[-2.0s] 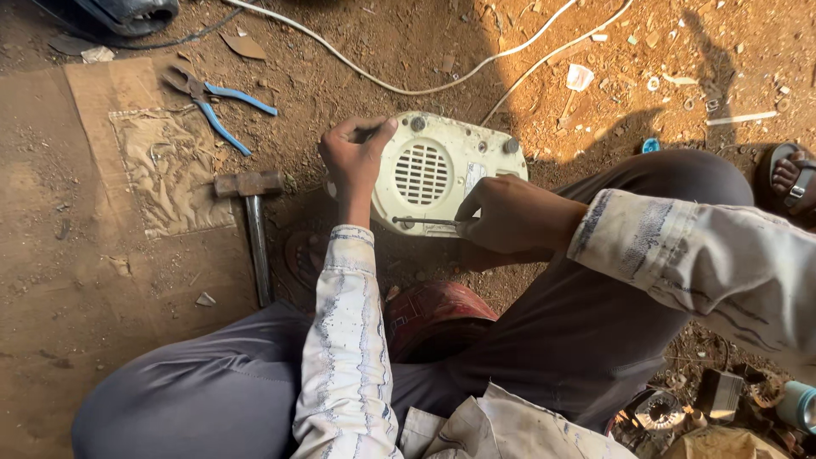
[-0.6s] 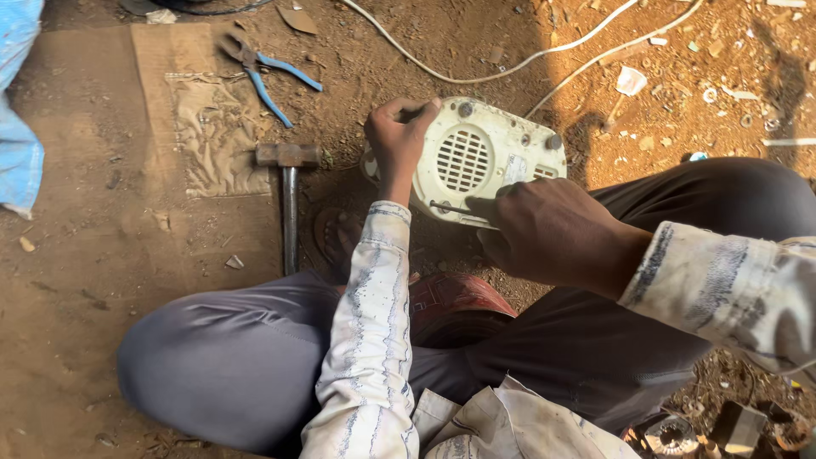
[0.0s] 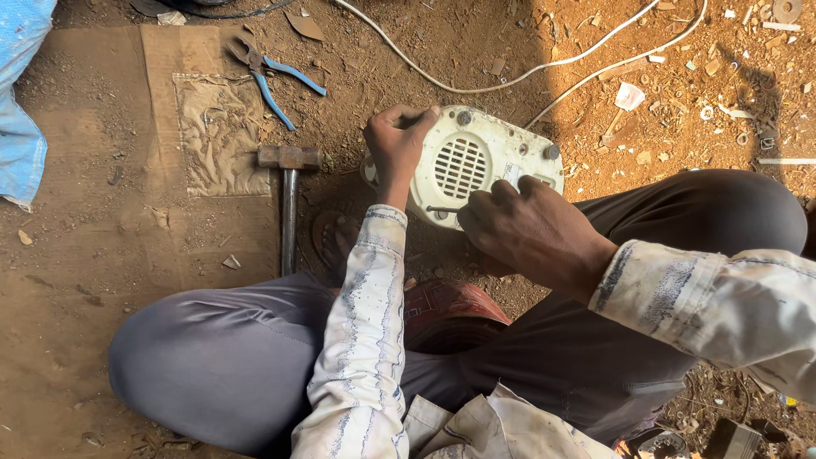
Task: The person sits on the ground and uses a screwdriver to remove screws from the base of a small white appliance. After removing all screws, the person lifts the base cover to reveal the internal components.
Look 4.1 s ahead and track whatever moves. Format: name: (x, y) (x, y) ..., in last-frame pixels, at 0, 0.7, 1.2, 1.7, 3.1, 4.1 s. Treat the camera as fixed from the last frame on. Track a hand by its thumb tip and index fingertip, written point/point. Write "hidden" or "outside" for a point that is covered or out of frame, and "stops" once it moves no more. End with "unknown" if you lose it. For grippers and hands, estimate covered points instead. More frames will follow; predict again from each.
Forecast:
long screwdriver: (472, 212) (484, 223) (489, 223) (489, 214) (499, 216) (527, 195)
left hand: (434, 109)/(427, 117) (434, 111)/(428, 120) (436, 114)/(428, 123) (434, 113)/(427, 121) (434, 114)/(428, 119) (414, 111)/(413, 134)
right hand: (490, 231)/(481, 211) (508, 231)/(523, 224) (507, 233)/(516, 230) (506, 232)/(494, 210) (510, 228)/(527, 227) (534, 203)/(539, 181)

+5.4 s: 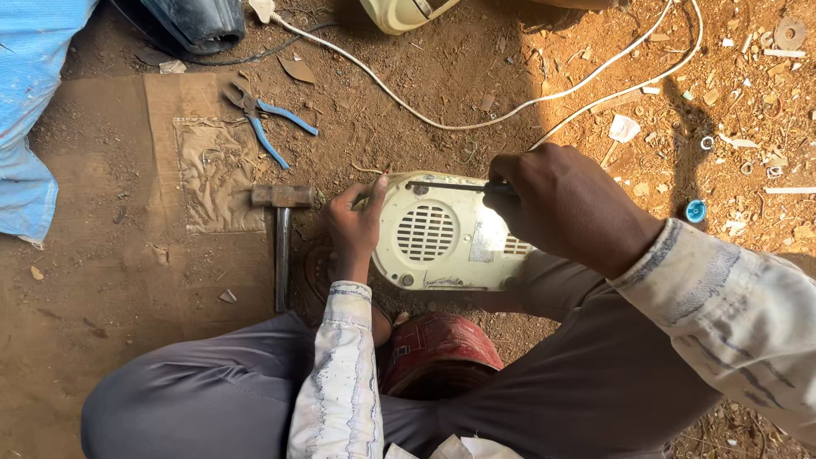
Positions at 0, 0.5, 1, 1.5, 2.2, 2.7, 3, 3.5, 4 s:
long screwdriver: (485, 189) (464, 205) (452, 207) (443, 190) (453, 182) (447, 183) (433, 185) (448, 179) (439, 179)
left hand: (379, 182)/(379, 195) (383, 182)/(380, 194) (382, 182)/(381, 193) (382, 180)/(390, 173) (400, 175)/(405, 171) (401, 176)/(405, 166) stops
right hand: (486, 199)/(498, 197) (463, 213)/(493, 232) (461, 219)/(474, 227) (452, 194)/(474, 198) (467, 182)/(484, 204) (465, 189)/(479, 208) (451, 207)/(464, 205) (463, 185)/(475, 183) (451, 174)/(474, 182)

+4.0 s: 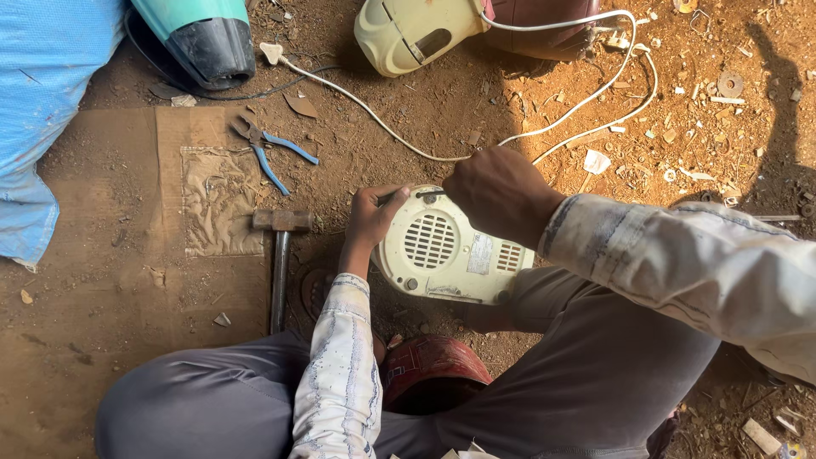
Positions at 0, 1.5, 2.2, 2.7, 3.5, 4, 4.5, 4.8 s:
right hand: (461, 187)/(481, 194) (450, 203)/(466, 199) (445, 190)/(456, 182) (455, 190)/(466, 192) (455, 200)/(440, 174) (451, 198)/(479, 199) (460, 195)/(502, 205) (462, 198)/(487, 174)

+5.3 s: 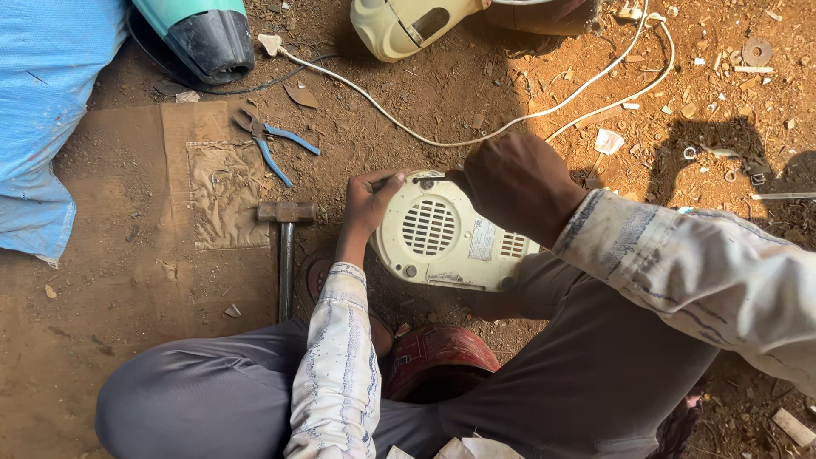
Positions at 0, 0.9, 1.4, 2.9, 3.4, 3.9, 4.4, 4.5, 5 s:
white appliance with vented base: (455, 232) (464, 227) (460, 223) (410, 200) (405, 195) (407, 194) (402, 186) (403, 189) (398, 193)
long screwdriver: (455, 177) (519, 116) (537, 83) (511, 73) (525, 165) stops
left hand: (402, 177)/(406, 170) (411, 173)/(411, 168) (490, 256)/(524, 189) (463, 256)/(484, 192) (490, 238)/(465, 226) (476, 228)/(469, 226) (465, 220)/(462, 219) (472, 221)/(461, 220) (471, 242)/(474, 184)
right hand: (465, 180)/(499, 190) (528, 121)/(532, 105) (543, 87)/(548, 93) (508, 99)/(517, 109) (507, 167)/(496, 173) (511, 167)/(488, 175) (502, 163)/(494, 184) stops

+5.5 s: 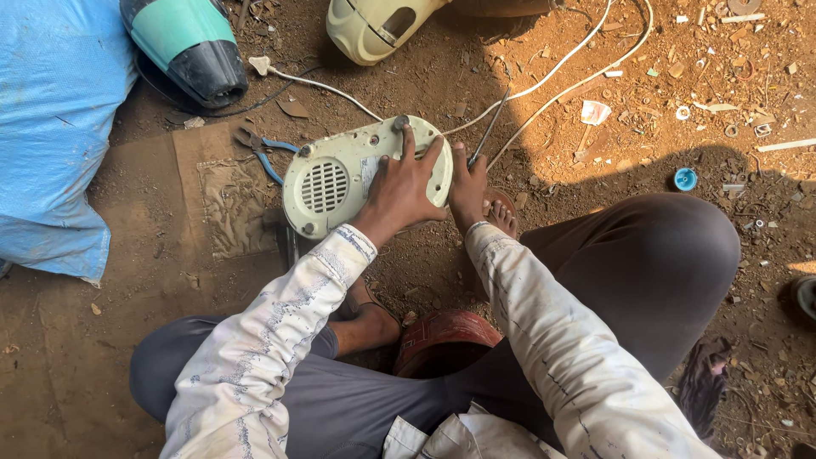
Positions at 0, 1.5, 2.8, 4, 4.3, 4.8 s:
white appliance with vented base: (367, 177) (376, 207) stops
long screwdriver: (485, 138) (473, 155) (475, 212) (440, 232) stops
left hand: (440, 221)/(437, 136) (433, 249)/(432, 215) (419, 253)/(419, 252) stops
right hand: (462, 146)/(462, 165) (464, 160)/(476, 167) (466, 223)/(485, 212) (445, 243)/(463, 232) (451, 236)/(455, 226) (449, 242)/(462, 230)

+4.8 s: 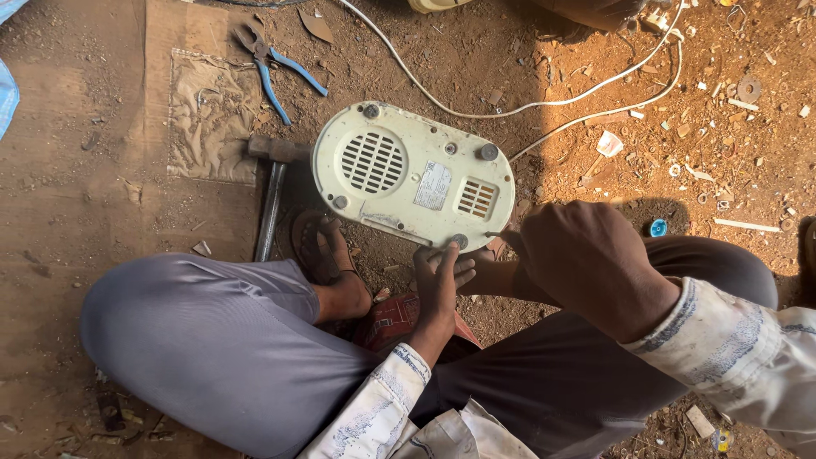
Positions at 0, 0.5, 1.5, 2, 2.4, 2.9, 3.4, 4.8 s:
long screwdriver: (513, 237) (530, 239) (532, 241) (519, 243) (589, 189) (569, 108) (553, 145) (513, 155)
left hand: (451, 244)/(439, 243) (450, 247)/(442, 247) (439, 251)/(435, 252) (441, 254)/(435, 254) (442, 256)/(416, 246) (432, 179)/(399, 150) (453, 187)/(411, 161) (466, 200)/(422, 170)
right hand: (527, 252)/(550, 245) (535, 238)/(553, 238) (540, 251)/(554, 236) (530, 255)/(555, 253) (608, 198)/(597, 184) (574, 125)/(581, 125) (567, 153)/(579, 161) (550, 181)/(542, 172)

